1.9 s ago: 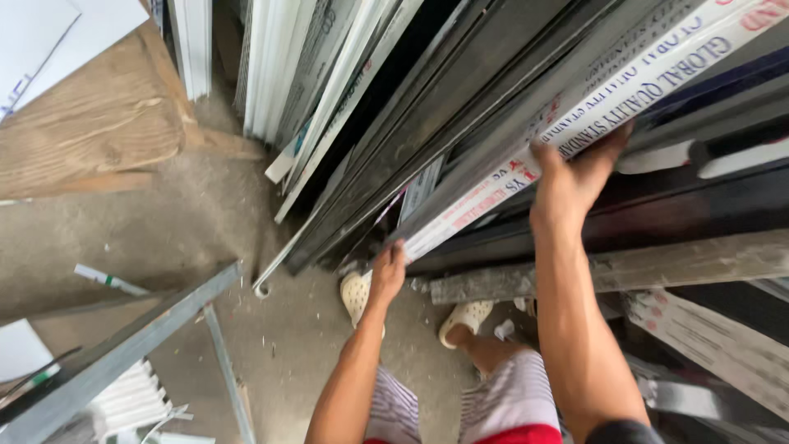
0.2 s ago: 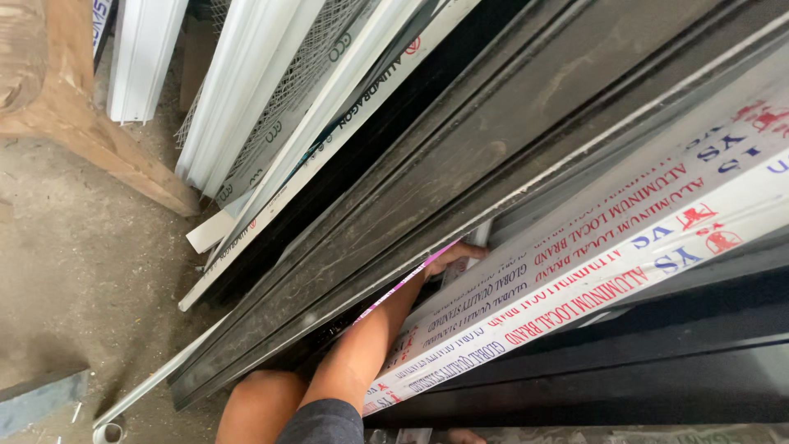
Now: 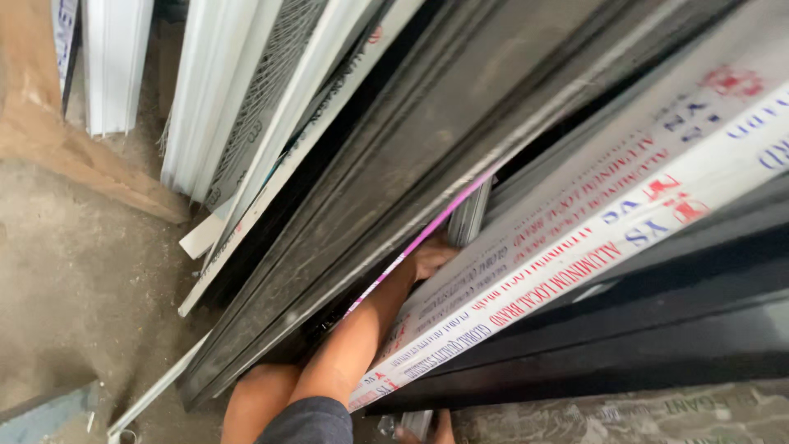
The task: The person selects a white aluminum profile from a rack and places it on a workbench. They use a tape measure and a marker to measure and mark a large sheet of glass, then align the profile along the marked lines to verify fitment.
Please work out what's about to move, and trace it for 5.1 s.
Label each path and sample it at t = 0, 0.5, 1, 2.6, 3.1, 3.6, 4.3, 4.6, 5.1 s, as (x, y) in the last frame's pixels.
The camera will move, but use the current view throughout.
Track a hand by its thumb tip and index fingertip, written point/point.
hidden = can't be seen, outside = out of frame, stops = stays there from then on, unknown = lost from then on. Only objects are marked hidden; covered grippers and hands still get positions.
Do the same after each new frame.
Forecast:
white mitered aluminum profile: hidden (467, 310) outside hidden hidden hidden outside hidden hidden
left hand: (462, 253)/(450, 240) (457, 263)/(448, 269) (419, 244)/(418, 260) unknown
right hand: (391, 413)/(426, 364) (395, 426)/(439, 391) outside unknown

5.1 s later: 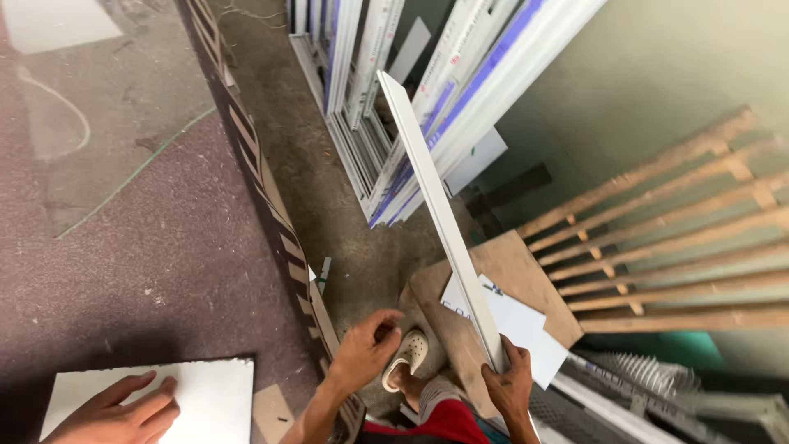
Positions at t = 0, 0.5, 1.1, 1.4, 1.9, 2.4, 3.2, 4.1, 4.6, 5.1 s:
white mitered aluminum profile: (445, 224) (359, 152) outside outside (137, 36) (139, 20) outside outside stops
left hand: (395, 330)/(396, 314) (405, 225)/(390, 199) outside outside (191, 8)/outside outside outside outside outside outside
right hand: (484, 364)/(503, 333) (460, 304)/(446, 288) (346, 120)/(339, 103) (320, 59)/(314, 46) outside outside outside outside outside outside

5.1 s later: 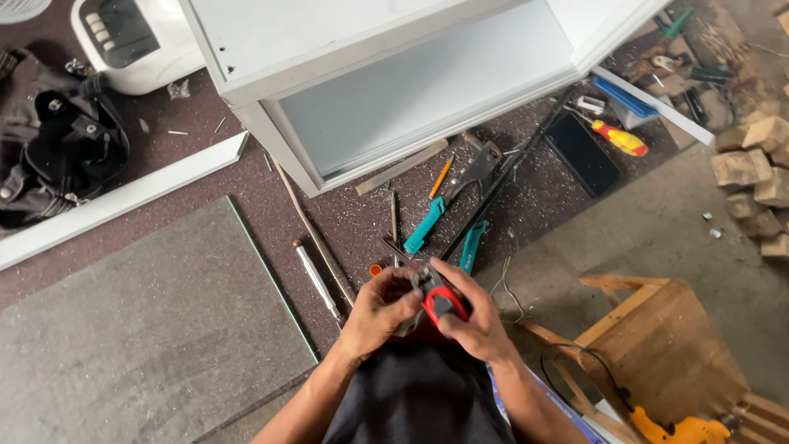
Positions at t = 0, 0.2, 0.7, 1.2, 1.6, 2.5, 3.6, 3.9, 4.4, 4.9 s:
red tape measure with yellow blade: (441, 300) (477, 313) (710, 314) outside (768, 310) (747, 266) (733, 263) (728, 267) stops
left hand: (419, 298)/(414, 282) (448, 299)/(438, 279) (389, 94)/(386, 92) (555, 48)/(553, 41) (628, 13)/(618, 10) outside outside outside (598, 1)/outside outside
right hand: (442, 324)/(435, 262) (475, 344)/(464, 268) (676, 351)/(661, 314) (734, 378)/(715, 347) (703, 345)/(706, 320) (695, 291)/(701, 272) (693, 277)/(698, 261) (693, 278)/(699, 263) (695, 272)/(705, 257) (688, 280)/(696, 264)

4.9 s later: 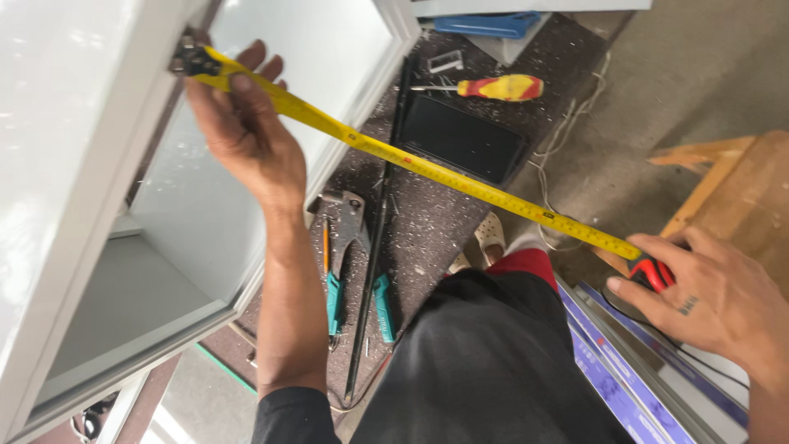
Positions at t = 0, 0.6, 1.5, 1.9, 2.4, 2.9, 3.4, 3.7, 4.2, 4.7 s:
red tape measure with yellow blade: (652, 274) (647, 270) (654, 275) (653, 277) (646, 281) (648, 282) (647, 280) (649, 281) (653, 287) (448, 411)
left hand: (239, 82)/(197, 52) (239, 81)/(198, 50) (240, 86)/(183, 53) (241, 86)/(182, 49) (242, 83)/(213, 55) (239, 82)/(203, 44) (242, 86)/(187, 51) (242, 88)/(182, 51) (228, 91)/(206, 61) outside
right hand: (617, 287)/(642, 243) (613, 288)/(639, 244) (611, 287)/(641, 244) (611, 287)/(641, 244) (614, 290)/(642, 246) (615, 290)/(642, 246) (608, 290)/(639, 246) (615, 292)/(642, 245) (637, 294)/(656, 249) (558, 242)/(539, 207)

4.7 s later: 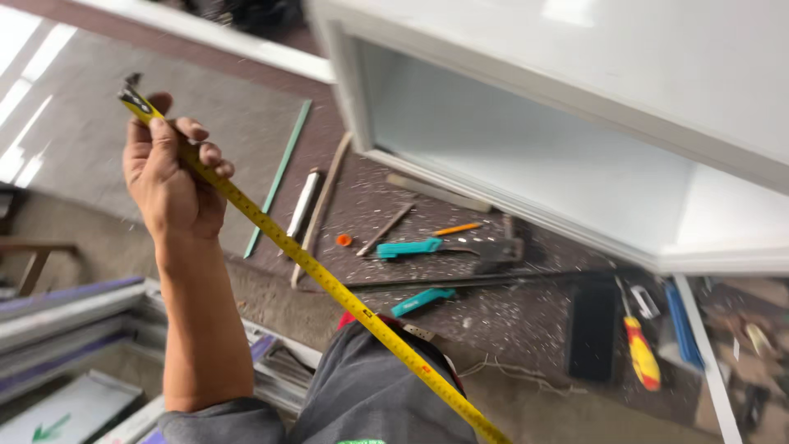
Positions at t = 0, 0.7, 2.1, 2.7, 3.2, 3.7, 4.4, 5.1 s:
red tape measure with yellow blade: (435, 414) (235, 284) (235, 280) (212, 295) (197, 289) stops
thin metal marking pen: (385, 229) (385, 229) (309, 208) (310, 135) (295, 112) (280, 162) (280, 206) (264, 217)
left hand: (152, 118)/(160, 101) (237, 299)/(226, 256) (241, 278)/(241, 258) (220, 291)/(219, 271) (209, 284)/(201, 269) (205, 287)/(200, 272) (211, 289)/(196, 271) (216, 292)/(196, 272)
right hand: (559, 438)/(563, 407) (233, 271)/(244, 256) (287, 213)/(288, 208) (281, 155)/(289, 154) (278, 127)/(293, 131) (253, 155)/(256, 176) (242, 225)/(241, 220) (228, 231)/(226, 226)

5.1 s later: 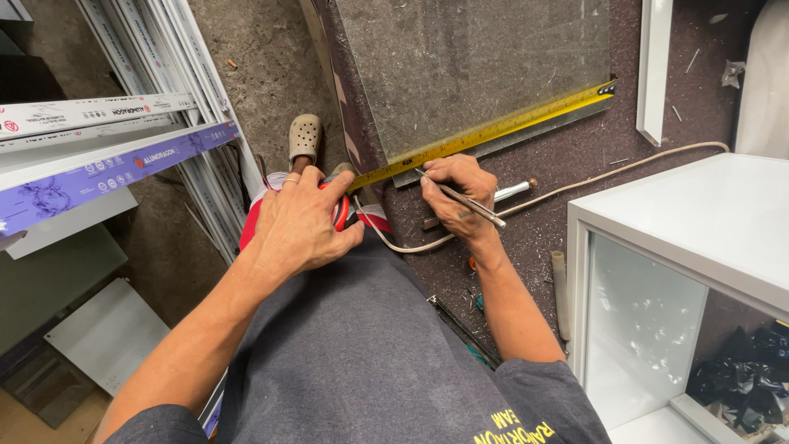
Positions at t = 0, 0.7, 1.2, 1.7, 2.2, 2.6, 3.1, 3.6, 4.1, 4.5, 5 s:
red tape measure with yellow blade: (339, 210) (338, 210) (339, 209) (327, 147) outside outside outside outside outside outside outside
thin metal marking pen: (461, 199) (455, 202) (458, 198) (515, 180) (462, 26) outside outside outside outside outside outside
left hand: (359, 231)/(349, 175) (358, 233)/(349, 176) (357, 233)/(345, 176) (348, 169)/(339, 114) outside outside outside outside outside outside outside
right hand: (424, 178)/(430, 176) (422, 177)/(428, 177) (422, 179)/(430, 178) (485, 155)/(491, 151) outside outside outside outside outside outside outside

